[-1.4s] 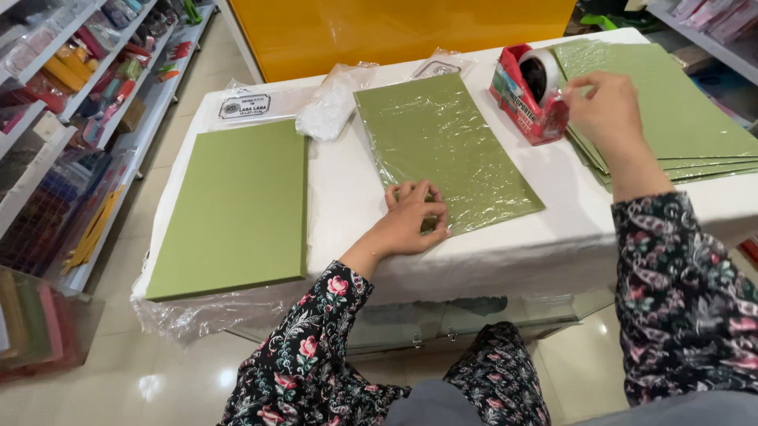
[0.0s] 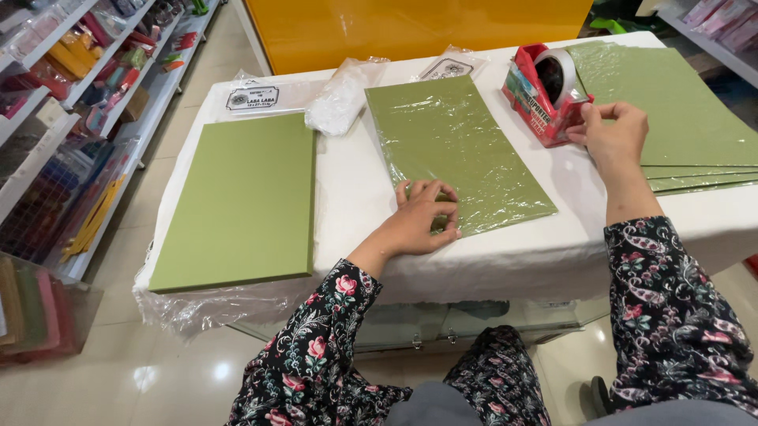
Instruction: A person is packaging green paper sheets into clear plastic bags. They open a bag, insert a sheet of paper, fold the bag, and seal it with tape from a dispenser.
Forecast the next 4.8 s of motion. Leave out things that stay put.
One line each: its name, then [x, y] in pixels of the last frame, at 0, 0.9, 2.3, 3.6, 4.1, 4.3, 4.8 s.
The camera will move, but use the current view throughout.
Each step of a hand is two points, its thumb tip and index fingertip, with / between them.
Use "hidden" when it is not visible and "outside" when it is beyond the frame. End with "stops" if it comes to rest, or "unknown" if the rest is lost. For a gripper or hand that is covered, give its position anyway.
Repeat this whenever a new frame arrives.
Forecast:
left hand: [460, 235]/[446, 234] [456, 236]/[445, 231] [449, 231]/[466, 219] [506, 220]/[514, 205] [508, 221]/[519, 215] [505, 220]/[516, 202] [503, 226]/[497, 219]
right hand: [585, 106]/[585, 118] [474, 224]/[446, 182] [523, 203]/[518, 192] [539, 207]/[547, 201] [597, 88]/[598, 85] [567, 119]/[569, 117] [544, 205]/[548, 205]

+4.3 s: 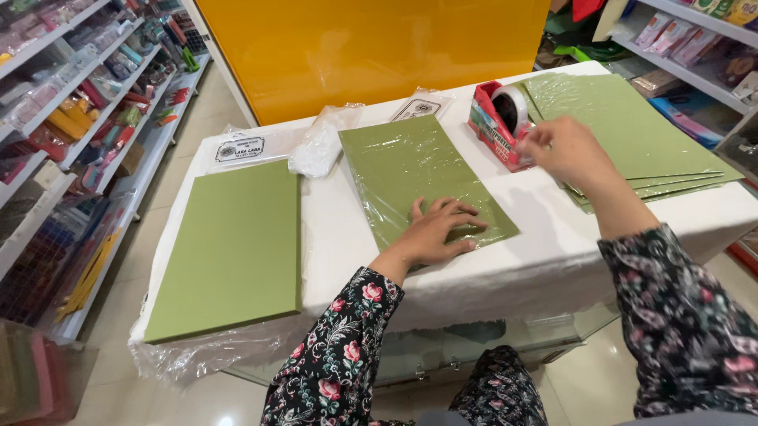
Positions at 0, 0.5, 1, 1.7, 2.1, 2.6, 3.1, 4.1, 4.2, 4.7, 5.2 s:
left hand: [476, 246]/[485, 229] [474, 252]/[469, 246] [475, 246]/[469, 244] [473, 245]/[467, 245] [474, 244]/[485, 232] [471, 245]/[485, 240] [471, 247]/[486, 240] [472, 246]/[481, 215] [471, 245]/[480, 214] [470, 246]/[478, 212] [470, 247]/[476, 205]
right hand: [521, 151]/[524, 149] [510, 229]/[515, 229] [483, 246]/[495, 240] [513, 230]/[520, 225] [511, 231]/[519, 221] [543, 122]/[544, 120] [533, 116]/[532, 129] [543, 141]/[544, 148] [542, 143]/[542, 149] [506, 221]/[485, 200] [490, 238]/[466, 184]

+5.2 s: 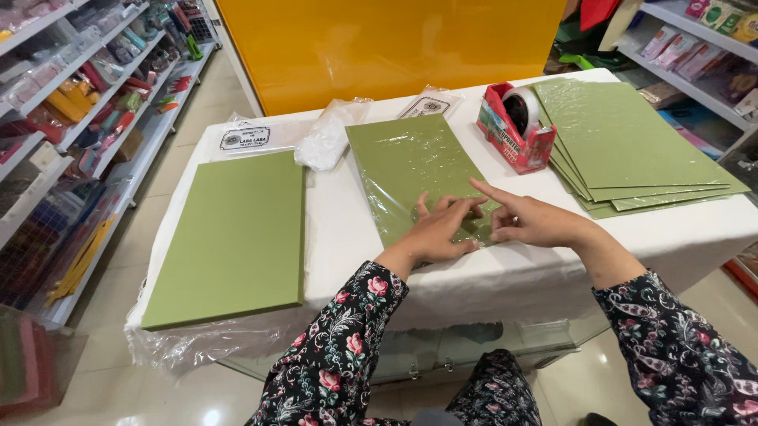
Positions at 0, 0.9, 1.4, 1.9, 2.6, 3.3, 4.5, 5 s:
green paper sheet in clear plastic bag: [428, 180] [424, 180] [422, 181] [417, 198] [420, 234] [426, 198] [390, 190] [390, 193]
left hand: [477, 247]/[484, 205] [477, 247]/[481, 244] [485, 240]/[487, 240] [421, 194]/[423, 187] [417, 277]/[404, 246] [396, 269]/[397, 247] [455, 264]/[449, 250] [461, 279]/[449, 257]
right hand: [497, 239]/[474, 184] [499, 239]/[491, 195] [508, 232]/[511, 188] [483, 243]/[466, 230] [484, 239]/[503, 225] [480, 121]/[470, 97] [484, 251]/[479, 241] [485, 286]/[476, 248]

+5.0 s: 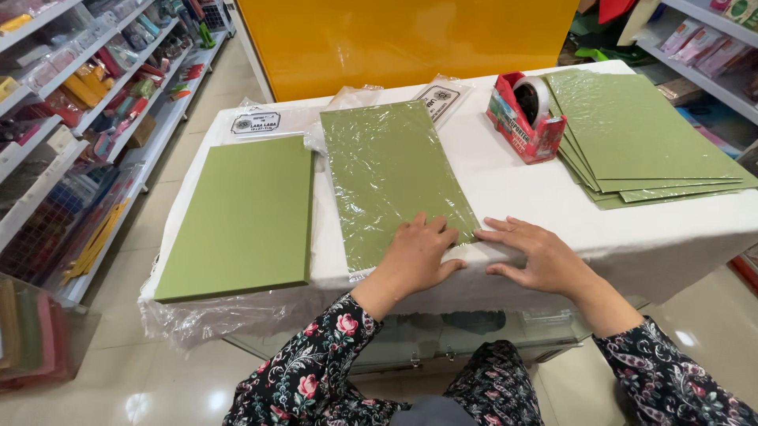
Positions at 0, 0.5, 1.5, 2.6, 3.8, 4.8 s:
left hand: [462, 265]/[451, 244] [447, 264]/[452, 259] [457, 240]/[448, 238] [442, 241]/[454, 227] [444, 243]/[466, 236] [443, 243]/[466, 235]
right hand: [486, 273]/[478, 235] [485, 265]/[484, 243] [485, 232]/[491, 231] [479, 230]/[490, 233] [542, 114]/[555, 119] [539, 144]/[544, 145]

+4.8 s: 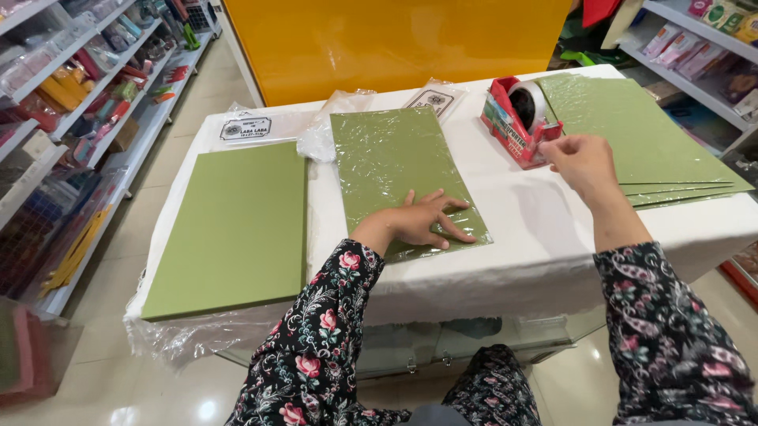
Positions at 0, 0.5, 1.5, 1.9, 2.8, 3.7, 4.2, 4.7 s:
left hand: [447, 251]/[470, 242] [446, 251]/[470, 241] [446, 252]/[467, 234] [446, 250]/[471, 235] [449, 246]/[469, 200] [450, 246]/[448, 201] [422, 252]/[436, 211] [427, 250]/[439, 246]
right hand: [539, 149]/[544, 150] [492, 227]/[468, 189] [482, 235]/[470, 202] [512, 222]/[511, 220] [495, 232]/[494, 230] [497, 214]/[499, 221] [509, 204]/[518, 202] [548, 121]/[550, 130]

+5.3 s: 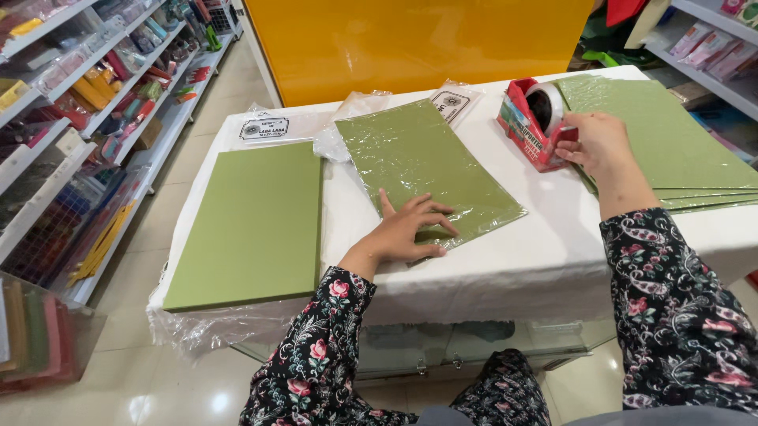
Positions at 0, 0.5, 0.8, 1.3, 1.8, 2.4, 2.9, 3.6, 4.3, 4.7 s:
left hand: [448, 255]/[454, 239] [445, 249]/[460, 245] [443, 249]/[459, 246] [442, 252]/[458, 245] [444, 251]/[457, 244] [443, 251]/[456, 243] [445, 248]/[454, 233] [438, 258]/[443, 219] stops
right hand: [566, 115]/[570, 120] [572, 132]/[566, 142] [576, 133]/[572, 146] [511, 191]/[506, 185] [475, 223]/[444, 181] [473, 231]/[445, 197] [466, 232]/[465, 179] [503, 161]/[510, 134] [566, 115]/[564, 142] [572, 117]/[577, 119]

